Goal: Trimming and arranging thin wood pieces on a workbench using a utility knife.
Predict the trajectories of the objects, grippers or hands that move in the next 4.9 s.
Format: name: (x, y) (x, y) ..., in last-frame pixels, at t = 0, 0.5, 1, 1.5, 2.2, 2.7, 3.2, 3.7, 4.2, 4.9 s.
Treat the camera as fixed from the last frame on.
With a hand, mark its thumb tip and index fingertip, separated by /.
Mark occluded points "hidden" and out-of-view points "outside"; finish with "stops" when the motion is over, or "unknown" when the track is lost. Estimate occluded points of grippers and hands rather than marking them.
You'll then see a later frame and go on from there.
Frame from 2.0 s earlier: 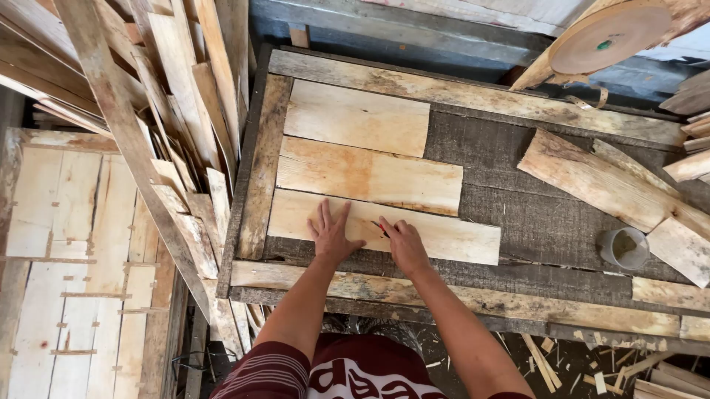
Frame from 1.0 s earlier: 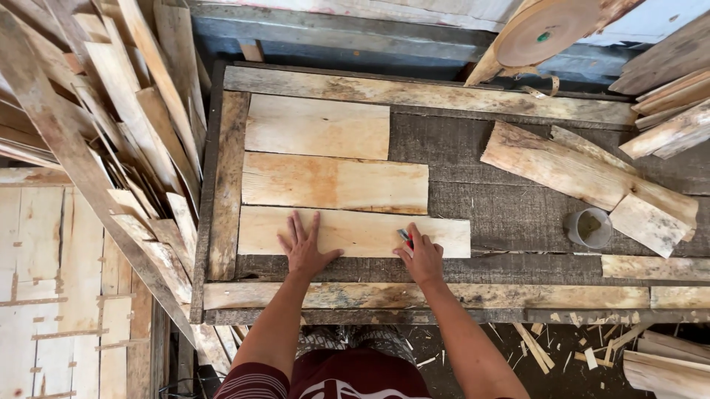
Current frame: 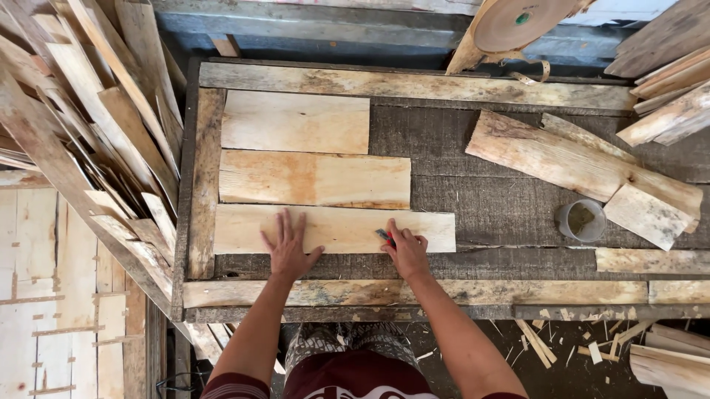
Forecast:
red utility knife: (387, 238) (394, 238) (438, 234) (405, 226) (409, 227) (410, 229) (410, 228) (410, 227) (415, 227) (412, 219)
left hand: (324, 248)/(302, 211) (377, 239)/(371, 213) (384, 241)/(383, 218) (370, 248)/(387, 222) (390, 250)/(388, 225) (390, 249)/(389, 225) (390, 250)/(388, 225) (390, 250)/(389, 226) (393, 253)/(389, 225) (320, 245)/(277, 213)
right hand: (381, 248)/(391, 220) (385, 246)/(393, 218) (427, 232)/(441, 215) (406, 235)/(410, 214) (408, 240)/(418, 215) (408, 240)/(420, 214) (410, 243)/(419, 214) (411, 243)/(419, 213) (411, 239)/(425, 213) (390, 242)/(418, 210)

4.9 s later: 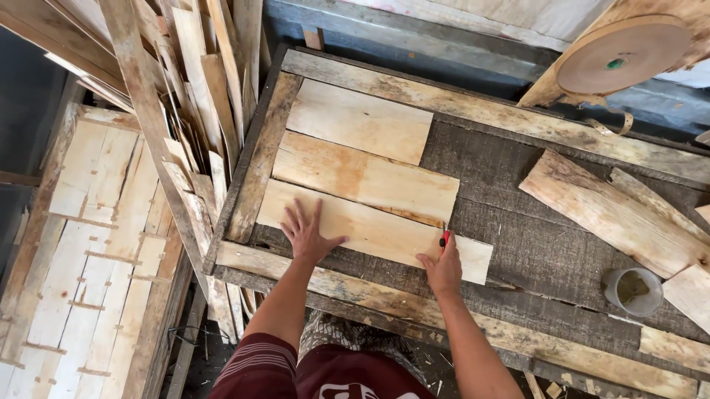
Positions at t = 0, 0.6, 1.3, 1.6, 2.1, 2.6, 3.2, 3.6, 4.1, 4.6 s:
red utility knife: (445, 237) (438, 237) (433, 236) (434, 239) (434, 243) (434, 246) (421, 250) (426, 257) (474, 268) (517, 267)
left hand: (349, 238)/(317, 197) (347, 241)/(317, 194) (337, 248)/(317, 197) (337, 249)/(319, 200) (338, 245)/(320, 202) (337, 245)/(320, 204) (337, 244)/(318, 204) (345, 239)/(333, 228) (380, 234)/(369, 242) (478, 249)/(465, 250)
right hand: (417, 254)/(453, 230) (414, 253)/(449, 231) (413, 252)/(447, 229) (414, 255)/(449, 232) (417, 256)/(449, 234) (419, 258)/(449, 239) (421, 256)/(431, 242) (423, 262)/(431, 254) (467, 274)/(477, 265) (514, 271)/(523, 263)

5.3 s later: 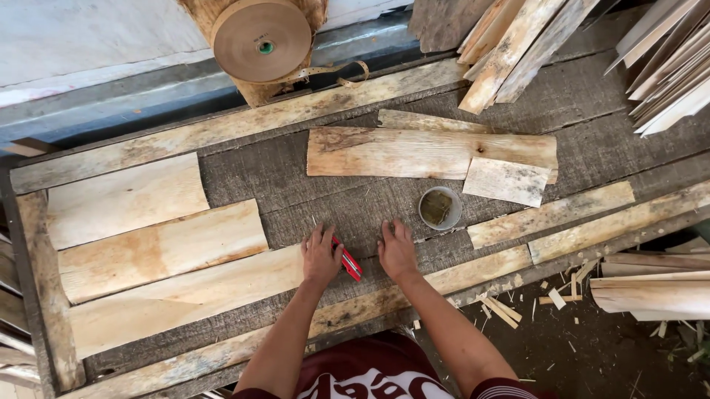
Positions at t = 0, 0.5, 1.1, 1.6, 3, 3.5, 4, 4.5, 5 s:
narrow weathered gray-brown veneer strip: (435, 122) (435, 122) (435, 122) (435, 122) (468, 141) (467, 128) (426, 147) (408, 174) (404, 170)
wide brown-grained veneer sheet: (433, 154) (433, 154) (433, 154) (433, 154) (425, 168) (429, 166) (442, 175) stops
left hand: (340, 246)/(332, 226) (340, 247)/(332, 223) (346, 244)/(332, 221) (361, 228)/(343, 210) (378, 192)/(364, 176) (385, 192)/(373, 168) (383, 180)/(371, 173) (344, 199)/(346, 197) (288, 232)/(305, 229)
right hand: (380, 243)/(385, 222) (377, 244)/(387, 220) (379, 245)/(388, 219) (387, 227)/(392, 204) (424, 149)/(428, 131) (432, 130)/(428, 126) (398, 166)/(396, 157) (388, 201)/(385, 201) (410, 179)/(407, 180)

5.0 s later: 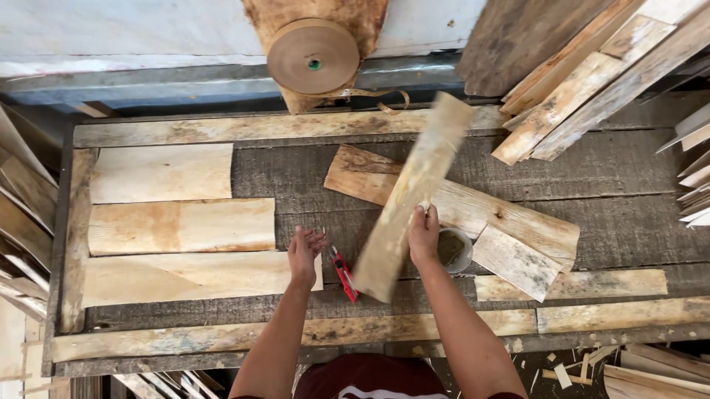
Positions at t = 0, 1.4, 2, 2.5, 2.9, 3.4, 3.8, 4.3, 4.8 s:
red utility knife: (343, 274) (296, 260) (297, 263) (311, 260) (271, 275) (212, 291) (216, 299) (181, 292) (168, 292)
narrow weathered gray-brown veneer strip: (414, 197) (292, 300) (319, 316) (318, 315) (290, 328) (236, 332) (196, 311) (152, 318) (145, 322)
left hand: (293, 228)/(311, 230) (291, 278)/(294, 281) (312, 292)/(316, 292) (310, 289)/(314, 291) (289, 302)/(295, 300) (241, 312)/(248, 310) (195, 304)/(200, 307) (141, 330)/(122, 317) (144, 331)/(116, 311)
right hand: (419, 207)/(417, 207) (300, 258)/(311, 247) (299, 268)/(311, 258) (306, 257)/(317, 252) (278, 273)/(288, 268) (221, 286)/(238, 283) (222, 300)/(240, 295) (191, 293)/(207, 286) (180, 294)/(196, 287)

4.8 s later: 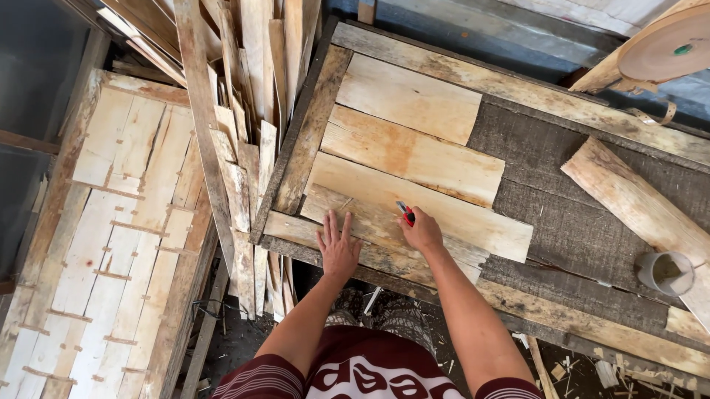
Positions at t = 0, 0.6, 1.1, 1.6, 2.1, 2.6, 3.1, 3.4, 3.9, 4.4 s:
red utility knife: (407, 214) (406, 209) (405, 212) (404, 211) (401, 209) (396, 206) stops
right hand: (397, 220)/(410, 219) (396, 214)/(408, 213) (395, 216)/(406, 212) (395, 215)/(408, 212) (396, 215)/(403, 199) (391, 214)/(398, 187) stops

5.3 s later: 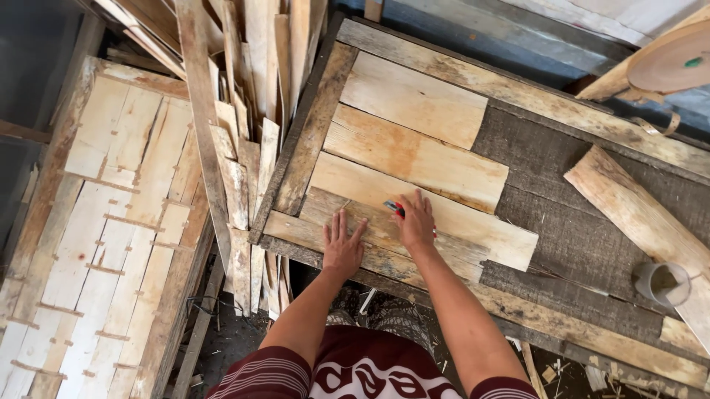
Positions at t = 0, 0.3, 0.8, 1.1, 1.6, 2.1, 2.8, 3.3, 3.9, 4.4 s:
red utility knife: (397, 209) (386, 200) (339, 194) (333, 194) (325, 197) (323, 195) (321, 195) (325, 197) (333, 201) (340, 204)
right hand: (392, 218)/(401, 196) (376, 208)/(388, 202) (347, 203)/(342, 187) (341, 202)/(334, 187) (336, 204)/(326, 188) (334, 202)/(323, 189) (333, 204)/(322, 189) (340, 207)/(328, 191) (348, 210)/(337, 196) (354, 213)/(342, 198)

